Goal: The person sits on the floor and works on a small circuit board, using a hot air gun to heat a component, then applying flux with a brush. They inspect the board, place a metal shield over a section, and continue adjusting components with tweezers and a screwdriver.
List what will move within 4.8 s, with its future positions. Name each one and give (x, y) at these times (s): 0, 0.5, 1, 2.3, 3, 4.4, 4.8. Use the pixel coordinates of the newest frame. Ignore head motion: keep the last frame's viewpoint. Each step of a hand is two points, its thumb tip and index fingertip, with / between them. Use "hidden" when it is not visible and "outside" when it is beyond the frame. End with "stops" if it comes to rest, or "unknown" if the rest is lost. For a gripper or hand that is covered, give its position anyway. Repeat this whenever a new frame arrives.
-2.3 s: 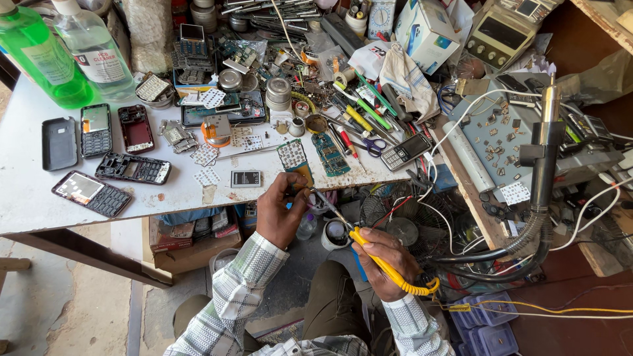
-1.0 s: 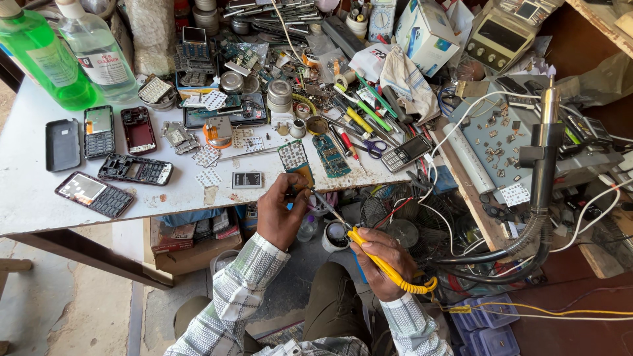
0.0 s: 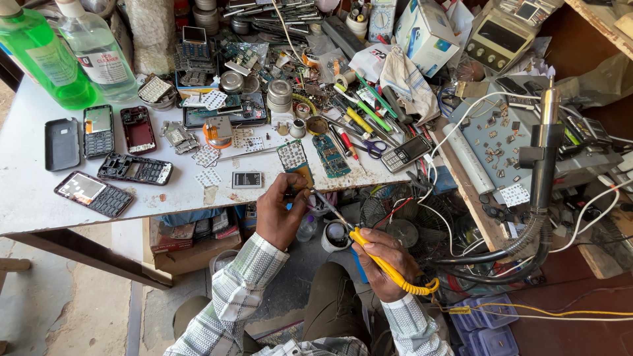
yellow soldering iron: (376, 256) (374, 258) (374, 258) (377, 288) (374, 287) outside outside
teal phone circuit board with keypad contacts: (295, 164) (294, 165) (294, 165) (289, 172) (283, 172) (352, 242) (352, 241)
left hand: (307, 192)/(302, 183) (307, 192)/(301, 184) (306, 193)/(300, 184) (306, 206)/(299, 196) (299, 205)/(291, 196) (370, 259)/(366, 250) unknown
right hand: (355, 248)/(370, 244) (353, 248)/(367, 246) (352, 249)/(367, 245) (355, 275)/(374, 274) (354, 272)/(374, 273) outside outside

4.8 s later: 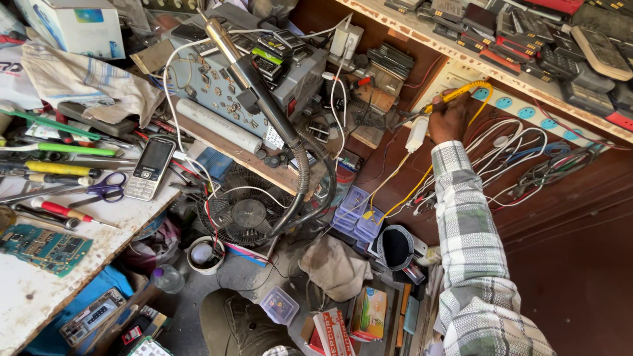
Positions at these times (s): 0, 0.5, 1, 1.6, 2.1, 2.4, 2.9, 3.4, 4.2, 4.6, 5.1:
yellow soldering iron: (442, 100) (431, 116) hidden hidden hidden hidden hidden hidden hidden hidden hidden
right hand: (435, 91)/(450, 86) (420, 109)/(434, 100) unknown

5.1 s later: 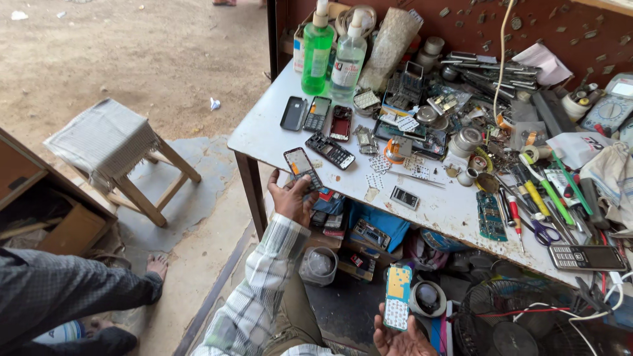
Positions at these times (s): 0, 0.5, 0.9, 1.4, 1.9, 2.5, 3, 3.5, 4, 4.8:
teal phone circuit board with keypad contacts: (398, 298) (352, 268) (343, 255) (343, 256) (345, 256) (339, 255) (337, 257) (341, 268) (348, 273) (352, 254)
phone front housing with black keypad and maroon rim: (303, 170) (331, 265) (341, 262) (346, 267) (350, 267) (347, 268) (346, 270) (351, 283) (355, 288) (351, 266)
left hand: (308, 178)/(280, 170) (329, 273)/(321, 240) (335, 261)/(335, 237) (338, 263)/(336, 236) (342, 266)/(339, 235) (336, 261)/(334, 234) (334, 261)/(332, 235) (340, 270)/(339, 243) (347, 269)/(351, 245) (352, 246)/(351, 235)
right hand: (413, 317)/(394, 299) (353, 302)/(364, 284) (343, 282)/(352, 262) (343, 283)/(352, 263) (344, 284)/(353, 262) (339, 287)/(345, 262) (335, 285)/(347, 258) (341, 257)/(349, 241) (352, 251)/(352, 245) (361, 274)/(364, 272)

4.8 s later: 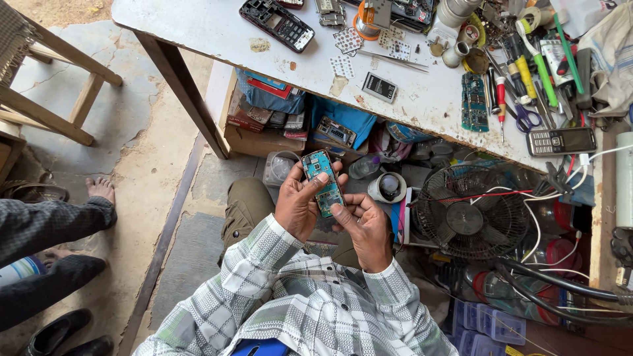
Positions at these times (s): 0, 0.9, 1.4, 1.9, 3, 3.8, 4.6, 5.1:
teal phone circuit board with keypad contacts: (323, 183) (327, 181) (340, 177) (343, 181) (376, 163) (419, 153) (300, 132) (247, 164)
phone front housing with black keypad and maroon rim: (320, 183) (323, 181) (331, 180) (331, 184) (273, 134) (203, 10) (187, 10) (187, 10)
left hand: (324, 175)/(320, 158) (322, 180)/(304, 142) (337, 177)/(328, 141) (341, 180)/(326, 140) (270, 129)/(235, 76) (194, 13)/outside (298, 136)/(314, 125) (242, 164)/(253, 150)
right hand: (337, 206)/(339, 200) (346, 208)/(348, 200) (355, 201)/(356, 196) (354, 200)/(355, 202) (385, 187)/(381, 179) (436, 174)/(418, 163) (337, 134)/(334, 129) outside

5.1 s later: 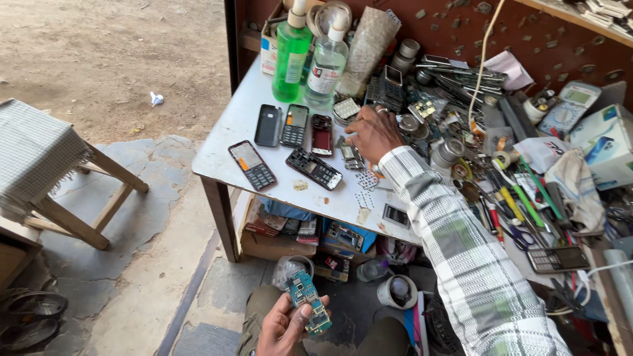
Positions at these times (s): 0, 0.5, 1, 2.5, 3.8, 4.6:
teal phone circuit board with keypad contacts: (309, 302) (296, 300) (305, 304) (316, 294) (304, 294) (337, 302)
silver metal shield plate: (353, 160) (353, 160) (359, 151) (361, 202) stops
silver metal shield plate: (348, 150) (348, 150) (348, 150) (348, 150) (351, 159) (371, 317)
left hand: (306, 303)/(311, 286) (294, 301)/(300, 288) (302, 306)/(308, 291) (312, 299)/(317, 282) (299, 298)/(306, 283) (327, 311)/(335, 289)
right hand: (348, 145)/(348, 134) (334, 147)/(342, 139) (359, 171)/(365, 160) (363, 180)/(355, 151) (356, 149)/(353, 131) (379, 316)/(376, 288)

